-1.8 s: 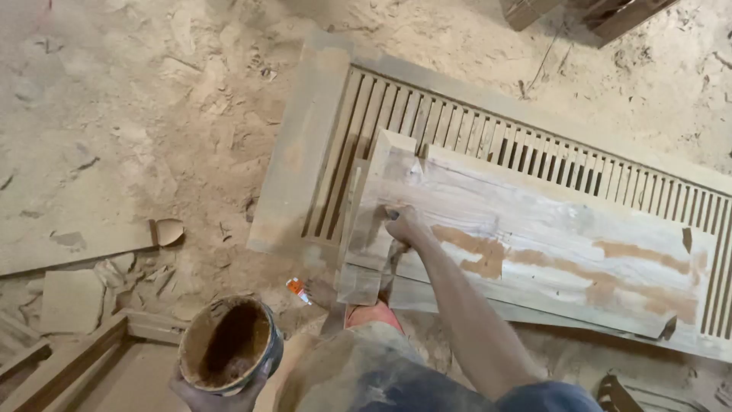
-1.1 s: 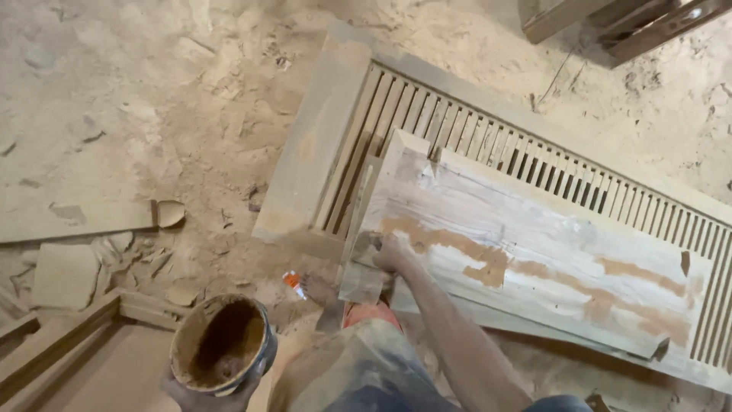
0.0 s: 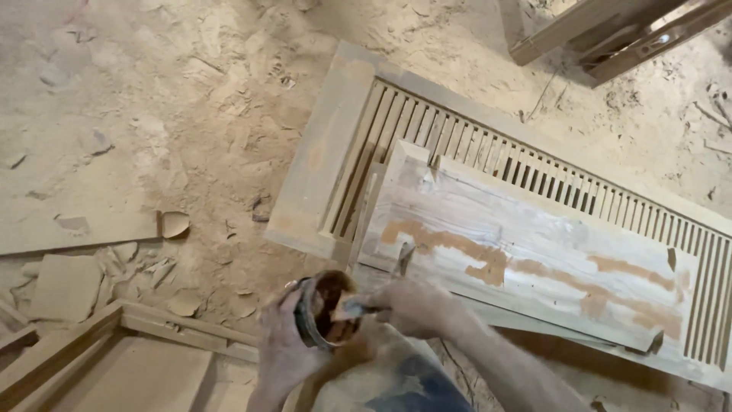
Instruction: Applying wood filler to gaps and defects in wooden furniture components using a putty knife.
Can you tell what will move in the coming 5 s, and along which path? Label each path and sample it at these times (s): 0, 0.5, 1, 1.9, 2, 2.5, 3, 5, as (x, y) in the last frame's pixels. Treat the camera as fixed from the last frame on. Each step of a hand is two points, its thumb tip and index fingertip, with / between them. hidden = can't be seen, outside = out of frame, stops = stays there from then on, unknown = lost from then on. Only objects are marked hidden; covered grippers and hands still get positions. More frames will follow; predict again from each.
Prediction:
round tub of brown wood filler: (328, 309) (350, 286) (319, 275) (259, 291) (256, 286) (257, 285) (252, 280) hidden
putty knife: (355, 307) (372, 307) (417, 229) (408, 197) (406, 213) (401, 208) (390, 183) (388, 201)
left hand: (341, 335)/(297, 286) (362, 321)/(321, 263) (335, 305)/(287, 260) (290, 312)/(223, 296) (289, 305)/(222, 289) (290, 301)/(221, 285) (286, 301)/(219, 279) unknown
right hand: (372, 312)/(355, 300) (395, 321)/(373, 305) (424, 247)/(413, 228) (407, 215)/(413, 200) (406, 219)/(410, 199) (394, 216)/(398, 208) (386, 202)/(389, 196) (397, 220)/(395, 220)

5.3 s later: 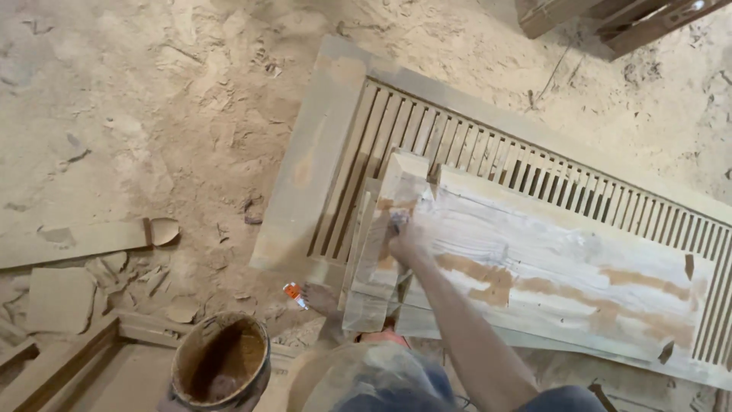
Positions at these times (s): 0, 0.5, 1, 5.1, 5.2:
round tub of brown wood filler: hidden hidden (349, 357) (266, 207) (270, 210)
putty knife: (398, 220) (406, 198) (370, 342) (435, 239) (440, 241)
right hand: (402, 237)/(402, 228) (403, 213)/(404, 223) (383, 356)/(364, 334) (428, 253)/(435, 230) (433, 251)/(443, 232)

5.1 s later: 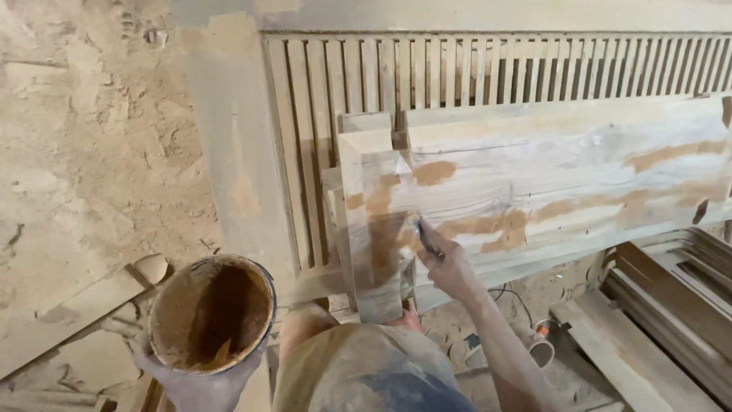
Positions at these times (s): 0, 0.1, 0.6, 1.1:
round tub of brown wood filler: (213, 315) (217, 319) (263, 309) (249, 346)
putty knife: (424, 235) (431, 230) (384, 219) (496, 230)
left hand: (257, 378)/(154, 361) (265, 344)/(158, 322) (296, 340)/(201, 300) (298, 369)/(215, 329)
right hand: (422, 256)/(421, 221) (427, 247)/(431, 216) (387, 246)/(397, 211) (504, 239)/(490, 226)

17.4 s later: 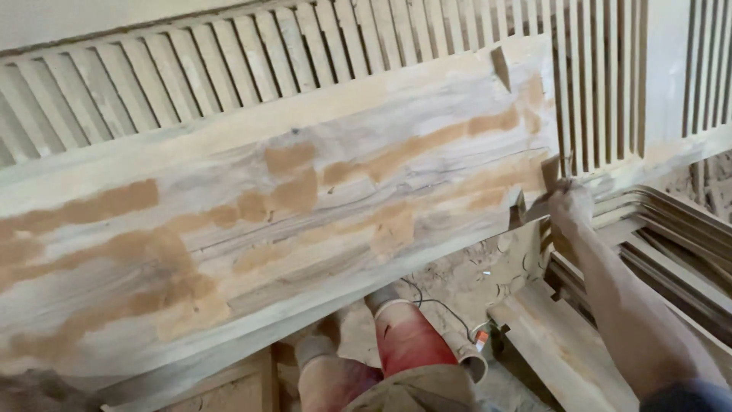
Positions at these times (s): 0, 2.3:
putty knife: (564, 183) (649, 74)
left hand: (28, 368)/(33, 377) outside
right hand: (560, 185)/(557, 185) (637, 61)/(593, 86)

